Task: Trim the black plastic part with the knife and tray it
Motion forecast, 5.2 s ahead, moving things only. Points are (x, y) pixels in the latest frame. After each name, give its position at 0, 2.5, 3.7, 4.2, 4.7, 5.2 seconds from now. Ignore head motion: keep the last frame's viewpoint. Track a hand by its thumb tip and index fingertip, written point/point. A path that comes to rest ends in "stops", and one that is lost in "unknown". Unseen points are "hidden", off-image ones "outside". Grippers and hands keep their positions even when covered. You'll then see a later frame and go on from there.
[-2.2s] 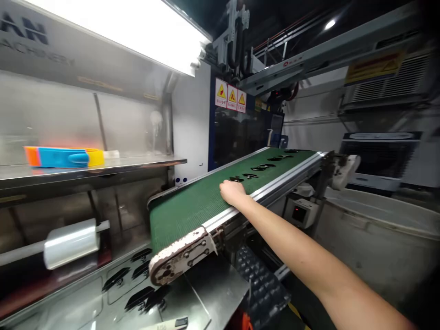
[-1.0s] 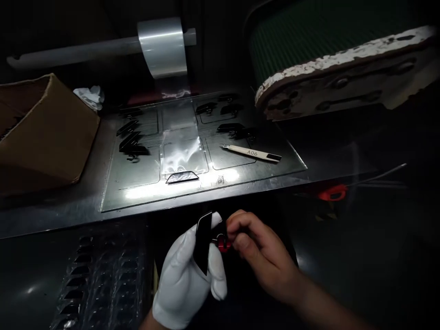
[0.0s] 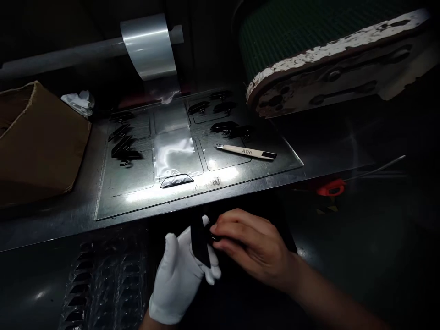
black plastic part: (199, 240) (173, 242) (211, 265) (208, 262) (213, 257) (216, 257)
cream-handled trimming knife: (247, 152) (238, 166) (224, 249) (223, 251) (224, 252) (239, 219)
left hand: (173, 229)/(209, 221) (168, 243)/(178, 221) (204, 258)/(219, 240) (198, 256)/(213, 234) (203, 248)/(216, 231) (210, 252)/(223, 236)
right hand: (220, 244)/(212, 232) (240, 168)/(227, 164) (225, 312)/(237, 257) (221, 306)/(234, 257) (225, 293)/(239, 256) (256, 232)/(233, 218)

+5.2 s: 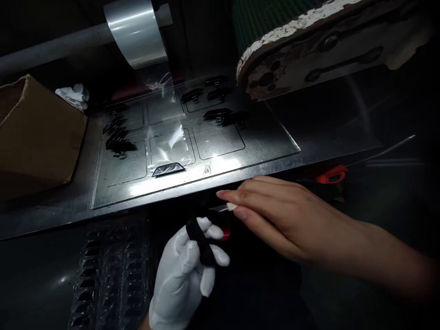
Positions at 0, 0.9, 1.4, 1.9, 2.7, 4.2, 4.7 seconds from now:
black plastic part: (201, 242) (203, 245) (195, 239) (193, 235) (185, 228) (212, 215) (221, 218)
cream-handled trimming knife: (231, 207) (222, 214) (215, 224) (218, 233) (217, 235) (251, 142) (251, 142)
red air blow gun: (332, 175) (332, 175) (332, 175) (332, 175) (332, 175) hidden (277, 247)
left hand: (194, 236)/(209, 222) (201, 236)/(215, 229) (195, 236)/(204, 220) (191, 230)/(196, 216) (180, 226)/(184, 212) (211, 215)/(212, 212) (217, 222)/(218, 220)
right hand: (238, 216)/(218, 203) (230, 219)/(218, 209) (226, 230)/(218, 229) (232, 237)/(233, 243) (232, 242)/(229, 243) unknown

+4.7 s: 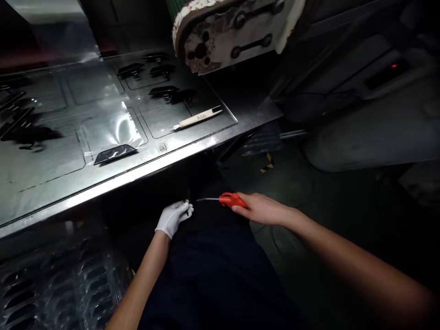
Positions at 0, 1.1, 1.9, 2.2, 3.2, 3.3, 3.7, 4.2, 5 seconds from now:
black plastic part: (188, 197) (117, 192) (110, 185) (110, 132) (111, 137) stops
black plastic part with film: (115, 154) (115, 154) (115, 154) (115, 154) (115, 154) (115, 154) (115, 154) (115, 154) (108, 198)
cream-handled trimming knife: (199, 117) (199, 117) (199, 117) (199, 117) (195, 121) (202, 113) (131, 134) (158, 126) (192, 115)
red air blow gun: (232, 201) (259, 137) stops
left hand: (185, 201)/(186, 200) (91, 193)/(94, 174) (91, 194)/(110, 172) (113, 191)/(119, 176) unknown
right hand: (234, 206)/(235, 204) (227, 154)/(228, 160) (122, 176)/(122, 180) (115, 125)/(126, 130) (200, 111)/(194, 108) (199, 108)/(195, 109) (118, 124)/(120, 127) unknown

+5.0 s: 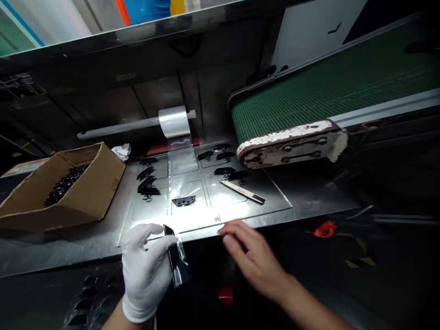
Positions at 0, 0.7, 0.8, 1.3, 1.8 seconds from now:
black plastic part with film: (175, 254) outside outside outside hidden
left hand: (167, 239)/(177, 239) outside unknown
right hand: (225, 235)/(218, 230) (170, 322)/(175, 307) (179, 315)/(183, 300) (187, 311)/(189, 300) (229, 263)/(231, 267)

